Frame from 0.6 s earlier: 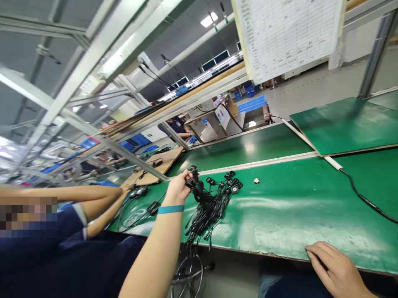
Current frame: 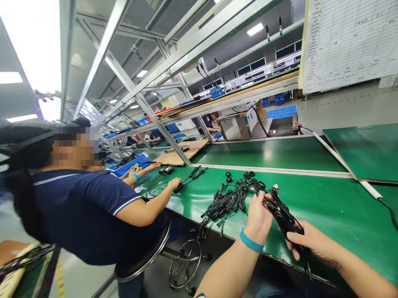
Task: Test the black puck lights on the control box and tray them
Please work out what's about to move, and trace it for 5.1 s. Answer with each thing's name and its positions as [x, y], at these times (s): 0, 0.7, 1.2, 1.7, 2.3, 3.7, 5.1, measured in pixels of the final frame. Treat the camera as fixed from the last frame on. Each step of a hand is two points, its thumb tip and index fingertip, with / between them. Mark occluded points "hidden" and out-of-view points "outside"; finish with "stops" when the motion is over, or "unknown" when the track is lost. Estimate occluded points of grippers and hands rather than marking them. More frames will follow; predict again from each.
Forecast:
black puck light with cable: [283, 217] [333, 250] stops
black puck light with cable: [283, 217] [338, 247] [338, 247] [338, 247] [338, 247] [311, 219] [318, 221]
black puck light with cable: [283, 217] [339, 241] [338, 237] [338, 237] [336, 237] [317, 207] [317, 207]
black puck light with cable: [283, 217] [324, 228] [315, 217] [314, 216] [306, 199] stops
left hand: [262, 188]/[261, 194] [302, 235]/[301, 236] [267, 202]/[263, 199] [269, 195]/[263, 191] [266, 192]/[261, 191] [272, 211]/[266, 213] [270, 206]/[265, 208]
right hand: [285, 232]/[286, 237] [342, 231]/[364, 247] [333, 212]/[337, 218] [333, 222]/[333, 218] [347, 253]/[347, 245] [327, 225]/[325, 225] [326, 219]/[322, 215]

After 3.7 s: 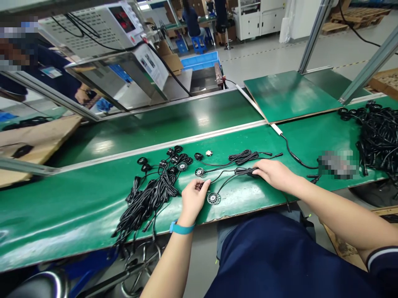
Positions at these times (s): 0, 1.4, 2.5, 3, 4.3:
black puck light with cable: [258, 188] [258, 188] [224, 186] [248, 184] [253, 189]
black puck light with cable: [244, 171] [249, 170] hidden [257, 168] [257, 168]
small whitish metal test piece: [208, 153] [208, 153] [202, 160] hidden [202, 193]
left hand: [209, 181]/[205, 185] [207, 176]/[203, 180] [219, 200]/[211, 196] [215, 200]/[207, 191] [208, 190]/[199, 184]
right hand: [254, 172]/[254, 172] [254, 166]/[251, 164] [202, 160]/[202, 160] [207, 196]/[206, 199] [269, 196]/[269, 194]

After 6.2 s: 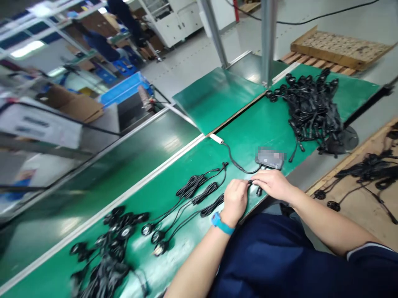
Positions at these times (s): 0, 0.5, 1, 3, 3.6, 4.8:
black puck light with cable: [213, 206] [208, 211] hidden [215, 204] [215, 204] [219, 200]
small whitish metal test piece: [158, 250] [158, 250] hidden [142, 260] [147, 242] [154, 237]
control box's black connector lead: [257, 185] [264, 180] [261, 179] stops
left hand: [248, 185]/[251, 184] [238, 203]/[234, 192] unknown
right hand: [255, 181]/[250, 181] [267, 180]/[264, 174] [276, 178]/[279, 166] unknown

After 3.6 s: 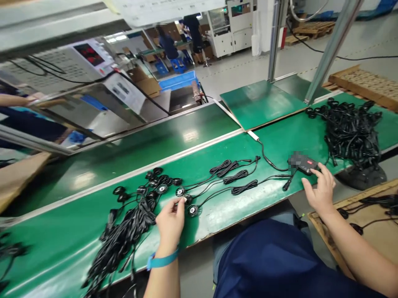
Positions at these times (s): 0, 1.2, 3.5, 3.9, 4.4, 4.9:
black puck light with cable: [244, 187] [242, 189] [236, 191] stops
black puck light with cable: [236, 177] [236, 177] [248, 176] stops
small whitish metal test piece: [183, 199] [192, 197] [192, 197] [192, 197] [195, 195] [197, 195]
left hand: [185, 200]/[184, 200] [276, 185]/[275, 185] [286, 178]/[283, 177] [202, 200]/[196, 194] stops
right hand: [305, 180]/[312, 170] [289, 180]/[285, 180] [289, 177]/[286, 176] [310, 180]/[314, 174] [308, 181]/[311, 172] [305, 179]/[310, 169]

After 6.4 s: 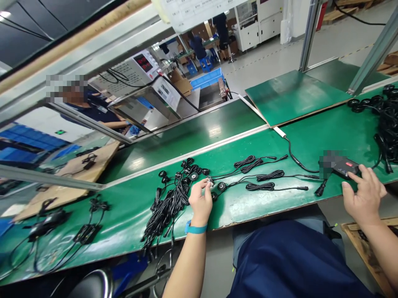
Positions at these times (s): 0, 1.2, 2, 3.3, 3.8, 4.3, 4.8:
black puck light with cable: [270, 175] [270, 175] [259, 179] [263, 179] stops
black puck light with cable: [252, 166] [252, 166] [252, 166] hidden hidden [269, 172] [264, 173]
small whitish metal test piece: [209, 182] [209, 176] [213, 177] [213, 177] [213, 177] [213, 177] [218, 179]
left hand: [208, 184]/[209, 185] [212, 177]/[207, 176] [298, 184]/[292, 184] unknown
right hand: [343, 184]/[347, 174] [317, 182]/[313, 177] [317, 179]/[315, 178] unknown

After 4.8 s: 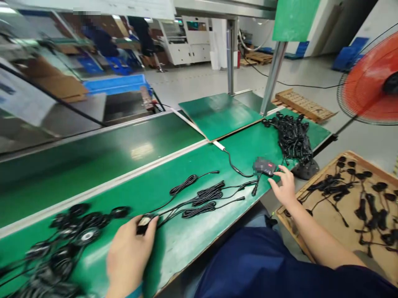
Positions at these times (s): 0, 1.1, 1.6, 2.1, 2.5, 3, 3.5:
small whitish metal test piece: [144, 221] [143, 221] [142, 219] [116, 215] [115, 215] [116, 215] [124, 214]
left hand: [156, 217]/[147, 217] [156, 218]/[146, 217] [146, 219]/[151, 218] [114, 216]/[119, 217] [115, 211]/[113, 217] [116, 214]/[115, 217] [129, 209]/[125, 215]

